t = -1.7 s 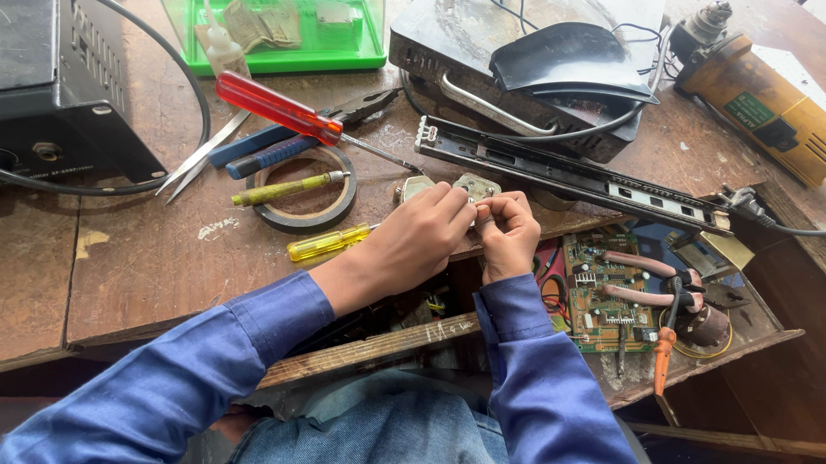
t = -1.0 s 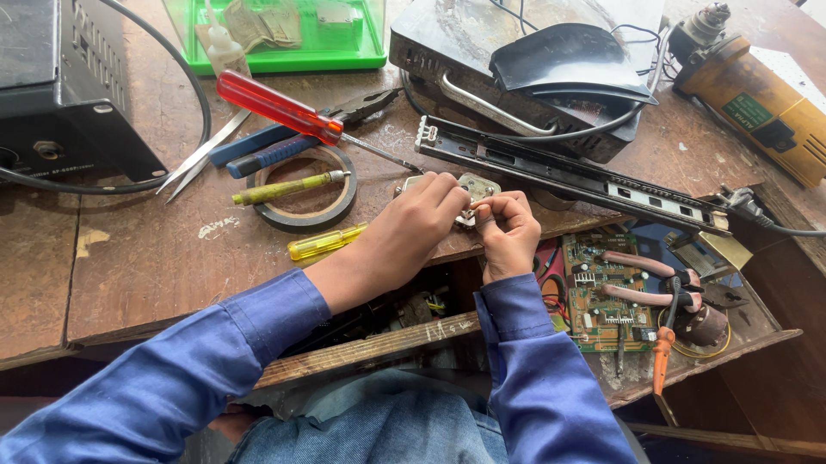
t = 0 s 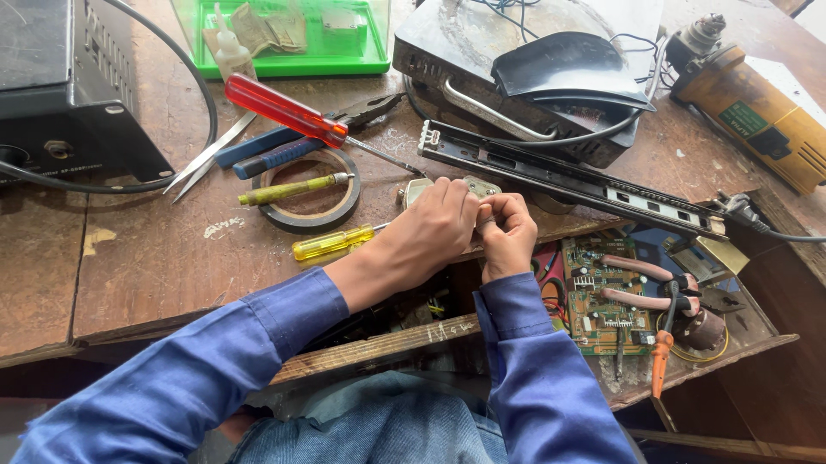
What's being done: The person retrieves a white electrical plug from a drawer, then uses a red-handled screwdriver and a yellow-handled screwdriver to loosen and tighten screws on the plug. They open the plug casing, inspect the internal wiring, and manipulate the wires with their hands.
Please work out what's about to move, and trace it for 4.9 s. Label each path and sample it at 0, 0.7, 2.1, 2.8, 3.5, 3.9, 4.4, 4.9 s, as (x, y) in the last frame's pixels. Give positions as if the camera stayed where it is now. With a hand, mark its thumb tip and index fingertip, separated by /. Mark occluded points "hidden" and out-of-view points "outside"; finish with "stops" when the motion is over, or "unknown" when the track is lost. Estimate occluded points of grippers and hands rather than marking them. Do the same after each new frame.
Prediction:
small metal plug pin: hidden hidden (482, 216) (463, 224) hidden hidden hidden (466, 222)
left hand: (453, 233)/(461, 207) (488, 206)/(481, 196) (479, 204)/(485, 186) (445, 223)/(457, 212) (466, 222)/(467, 206) (464, 226)/(463, 209) (469, 227)/(460, 212) (461, 211)/(454, 208)
right hand: (479, 204)/(482, 206) (496, 194)/(501, 194) (493, 199)/(489, 202) (467, 212)/(470, 213) (477, 219)/(476, 212) (473, 221)/(474, 216) stops

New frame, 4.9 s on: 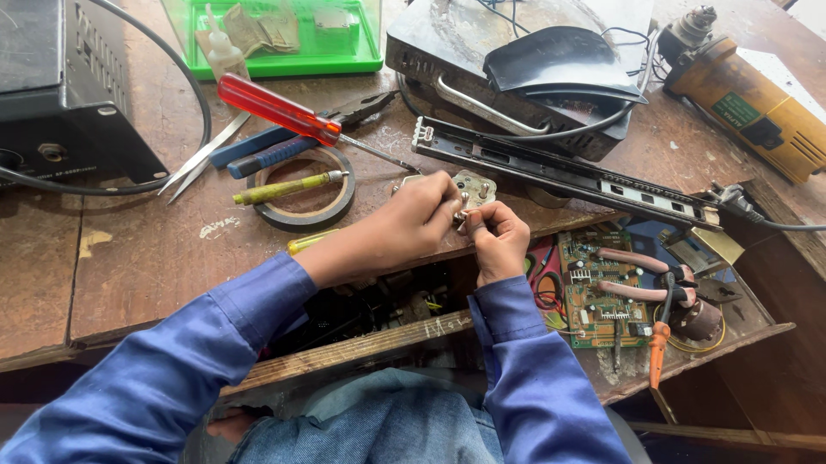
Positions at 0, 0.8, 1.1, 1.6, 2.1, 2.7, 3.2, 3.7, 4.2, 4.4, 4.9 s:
white plug cover: (410, 183) (428, 211) (426, 213) (414, 186) (414, 186) (414, 186) (414, 186) (414, 186) (414, 186) (414, 186) (434, 210)
left hand: (456, 206)/(449, 203) (419, 202)/(428, 189) (416, 214)/(425, 210) (445, 216)/(452, 205) (435, 232)/(451, 218) (439, 242)/(455, 219) (450, 236)/(459, 216) (450, 232)/(460, 211) (442, 239)/(445, 214) (452, 239)/(451, 214) (420, 218)/(442, 180)
right hand: (469, 212)/(469, 216) (464, 211)/(466, 217) (465, 212)/(466, 217) (463, 214)/(461, 218) (460, 219)/(459, 225) (461, 225)/(460, 226) (470, 211)/(470, 216) (464, 211)/(469, 217) (461, 221)/(464, 222) (466, 217)/(466, 215) (452, 216)/(456, 217)

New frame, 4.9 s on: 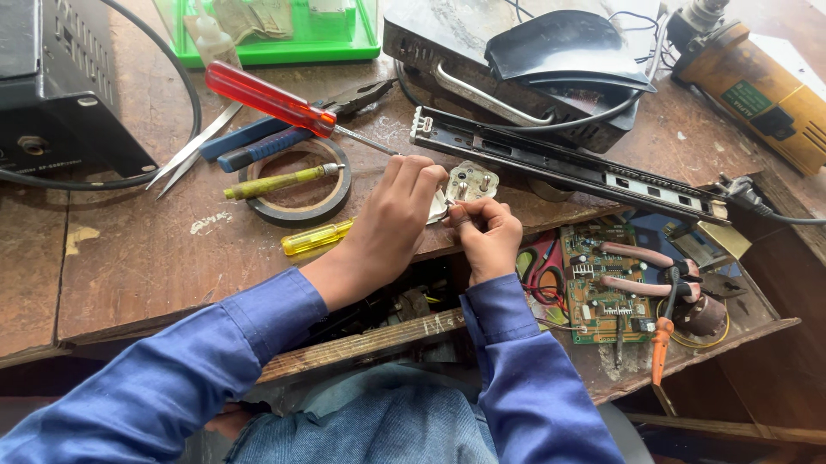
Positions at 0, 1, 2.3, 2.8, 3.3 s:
white plug cover: (432, 205) (409, 183) stops
left hand: (419, 212)/(441, 173) (439, 227)/(461, 183) (444, 227)/(454, 195) (449, 208)/(437, 188) (450, 230)/(458, 201)

